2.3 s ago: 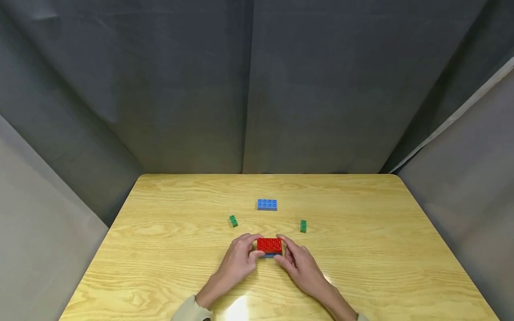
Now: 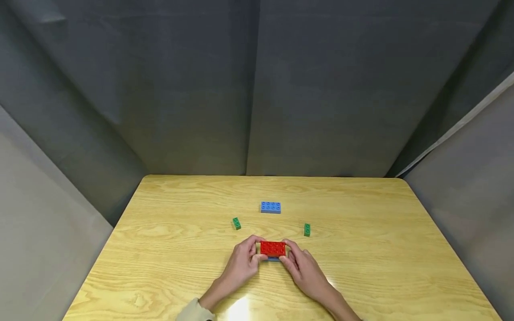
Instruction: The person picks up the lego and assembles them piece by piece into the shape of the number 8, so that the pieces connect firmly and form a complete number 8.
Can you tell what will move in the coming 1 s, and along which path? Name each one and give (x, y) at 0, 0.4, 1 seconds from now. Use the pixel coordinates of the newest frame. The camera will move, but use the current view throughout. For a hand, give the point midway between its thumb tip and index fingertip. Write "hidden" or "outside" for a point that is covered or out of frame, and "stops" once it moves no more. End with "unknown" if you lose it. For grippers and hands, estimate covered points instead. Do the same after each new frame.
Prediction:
left hand: (275, 246) (275, 247) (243, 219)

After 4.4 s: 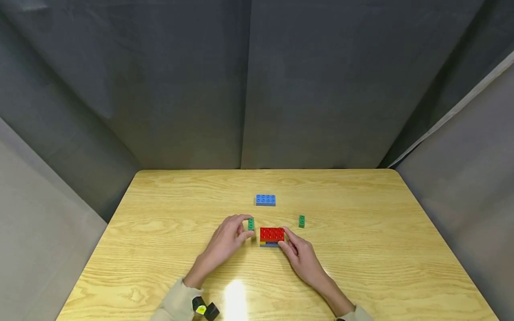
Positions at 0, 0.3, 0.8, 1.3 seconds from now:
small green lego brick: (251, 225) (257, 229) (260, 231) (258, 233)
left hand: (261, 223) (267, 227) (270, 230) (268, 232)

